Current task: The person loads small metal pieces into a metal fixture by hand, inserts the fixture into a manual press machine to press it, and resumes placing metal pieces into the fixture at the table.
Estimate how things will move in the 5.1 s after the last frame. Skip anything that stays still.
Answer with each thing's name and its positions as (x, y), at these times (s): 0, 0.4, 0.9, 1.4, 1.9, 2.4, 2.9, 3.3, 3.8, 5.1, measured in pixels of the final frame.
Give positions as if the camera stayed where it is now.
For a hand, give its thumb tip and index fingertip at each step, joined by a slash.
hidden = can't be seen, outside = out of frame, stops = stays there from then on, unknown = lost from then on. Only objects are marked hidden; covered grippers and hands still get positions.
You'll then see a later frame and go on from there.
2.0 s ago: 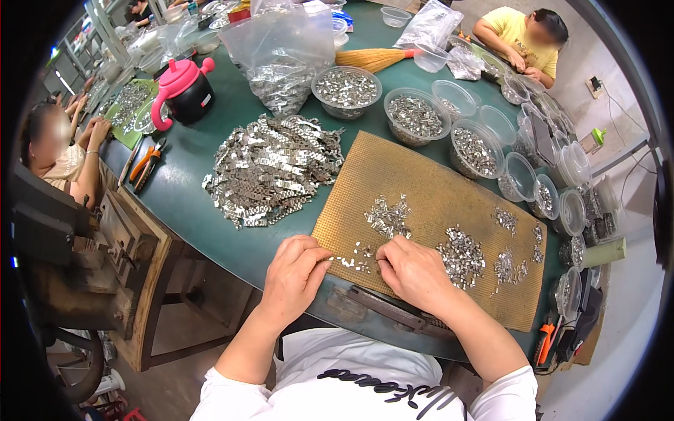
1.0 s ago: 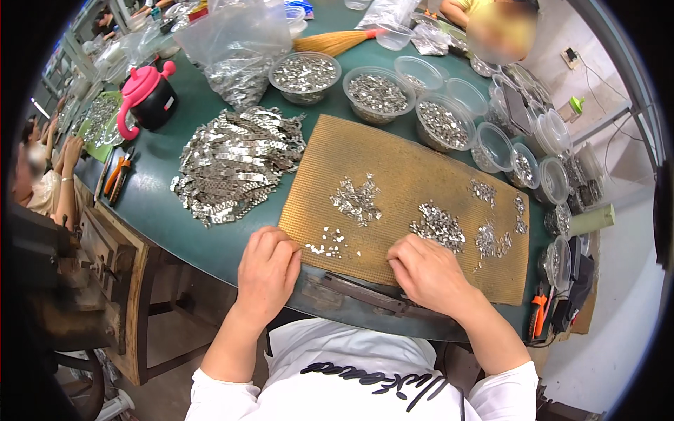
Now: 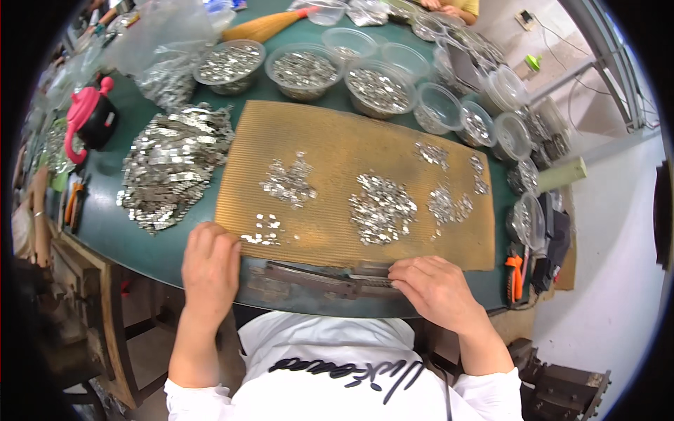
small silver metal link piece: (296, 237) (294, 239) (294, 237) (333, 243) (390, 285) (391, 285) hidden hidden hidden hidden
small silver metal link piece: hidden hidden hidden hidden (288, 241) (288, 241) (288, 241) (292, 244) (285, 237) (380, 284)
left hand: (235, 246)/(233, 240) (243, 250)/(239, 246) (246, 249)/(241, 242) (247, 251)/(245, 245) (240, 249)/(240, 241) (242, 244)/(241, 240) (236, 243)/(234, 235) (245, 249)/(245, 243) (246, 252)/(246, 243) (239, 242)/(237, 237)
right hand: (397, 284)/(397, 278) (312, 241)/(301, 235) (306, 241)/(303, 233) (339, 245)/(343, 237) (392, 289)/(395, 283) (392, 291)/(394, 286) (389, 280)/(386, 272) (311, 248)/(300, 241) (297, 242)/(296, 237) (385, 290)/(385, 284)

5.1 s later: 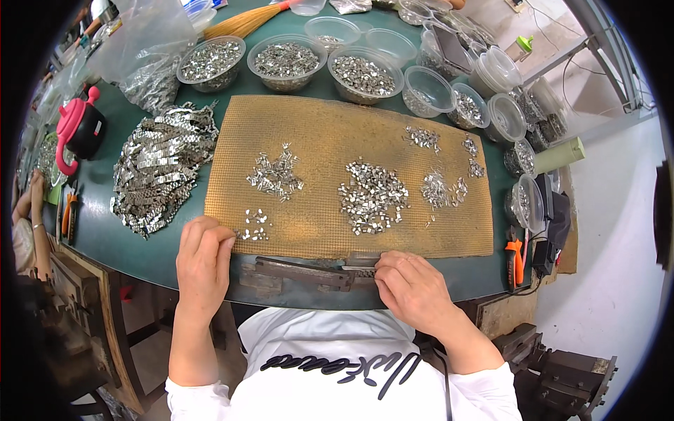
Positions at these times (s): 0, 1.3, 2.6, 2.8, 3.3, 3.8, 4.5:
left hand: (230, 239)/(227, 235) (312, 265)/(315, 257) (244, 236)/(239, 231) (241, 235)/(236, 230) (231, 236)/(226, 232) (228, 235)/(225, 232) (236, 238)/(233, 232)
right hand: (381, 281)/(380, 275) (382, 280)/(383, 272) (283, 226)/(285, 220) (297, 223)/(299, 219) (389, 280)/(389, 273) (388, 282)/(389, 274) (305, 234)/(301, 226)

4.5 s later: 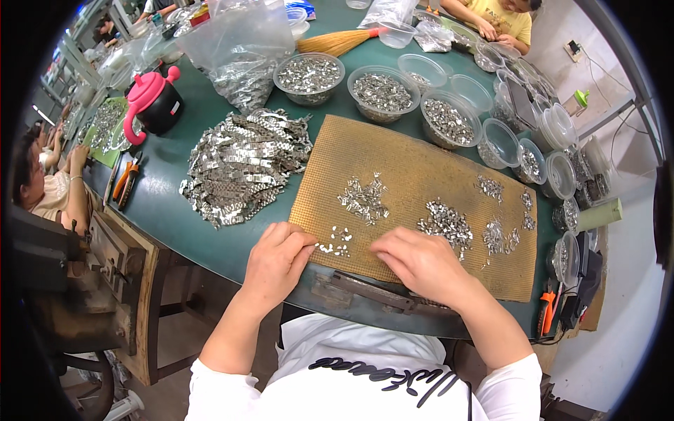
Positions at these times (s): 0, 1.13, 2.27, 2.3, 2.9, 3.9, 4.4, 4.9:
left hand: (311, 248)/(311, 243) (304, 246)/(303, 242) (408, 309)/(417, 303) (407, 309)/(416, 303) (409, 310)/(420, 303) (408, 309)/(419, 302) (411, 309)/(417, 302) (414, 311)/(419, 301)
right hand: (381, 258)/(378, 250) (419, 276)/(423, 271) (426, 309)/(429, 300) (426, 310)/(430, 300) (445, 308)/(449, 302) (446, 306)/(449, 299) (459, 300)/(461, 291) (442, 282)/(437, 261)

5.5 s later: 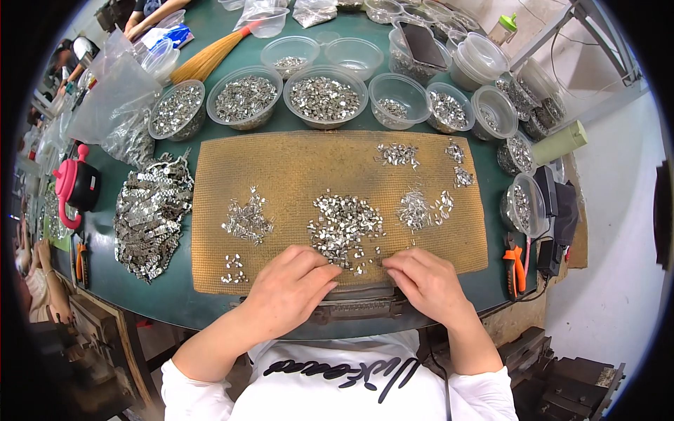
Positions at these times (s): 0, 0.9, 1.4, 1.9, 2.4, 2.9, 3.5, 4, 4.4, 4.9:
small silver metal link piece: hidden hidden (378, 264) (373, 261) (378, 265) (376, 303) hidden hidden hidden hidden
left hand: (330, 286)/(336, 271) (354, 284)/(360, 271) (345, 286)/(353, 274) (347, 284)/(354, 273) (343, 286)/(347, 279) (348, 295)/(348, 288) (362, 306)/(362, 301) (363, 302)/(367, 295) (349, 281)/(353, 270) (349, 276)/(350, 270)
right hand: (391, 273)/(389, 264) (380, 261)/(382, 255) (388, 305)/(387, 300) (379, 266)/(382, 262) (384, 269)/(384, 263) (383, 306)/(381, 300) (376, 272)/(376, 261) (373, 267)/(380, 262) (378, 294)/(380, 287) (375, 298)/(374, 289)

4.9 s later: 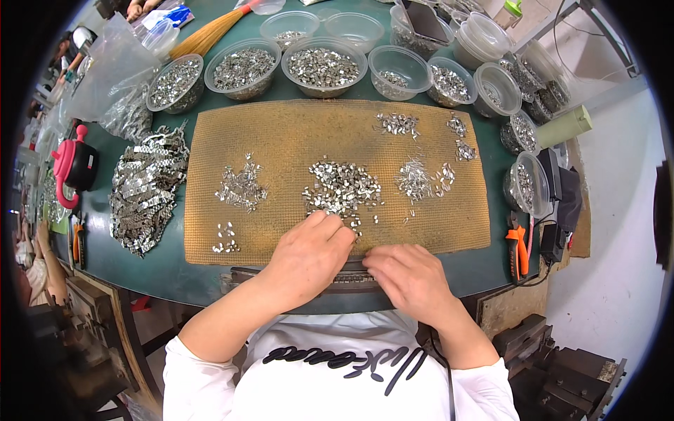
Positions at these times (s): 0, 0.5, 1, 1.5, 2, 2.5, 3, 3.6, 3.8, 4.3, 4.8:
left hand: (345, 248)/(346, 242) (335, 259)/(334, 251) (356, 280)/(356, 273) (340, 270)/(344, 263) (334, 257)/(337, 247) (341, 248)/(342, 238) (340, 244)/(341, 236) (342, 237)/(338, 230) (336, 247)/(333, 239) (335, 272)/(333, 264) (348, 284)/(350, 278)
right hand: (372, 272)/(371, 262) (359, 243)/(367, 240) (361, 245)/(366, 241) (366, 275)/(371, 267) (368, 253)/(370, 245) (365, 229)/(372, 226) (365, 230)/(372, 227) (362, 280)/(365, 275) (359, 283)/(360, 277) (359, 283)/(359, 276) (362, 243)/(367, 237)

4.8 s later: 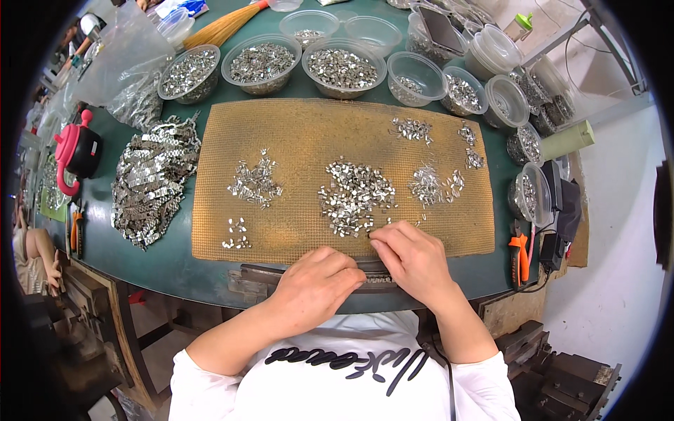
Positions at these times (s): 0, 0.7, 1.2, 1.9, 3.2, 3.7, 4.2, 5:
left hand: (358, 285)/(360, 279) (345, 246)/(348, 234) (342, 247)/(346, 234) (336, 239)/(331, 233) (342, 283)/(345, 274) (333, 281)/(335, 270) stops
right hand: (373, 244)/(378, 239) (373, 243)/(376, 239) (357, 283)/(358, 275) (357, 235)/(366, 234) (351, 245)/(356, 240) (346, 282)/(347, 274) (394, 275)/(393, 267) (394, 284)/(394, 274)

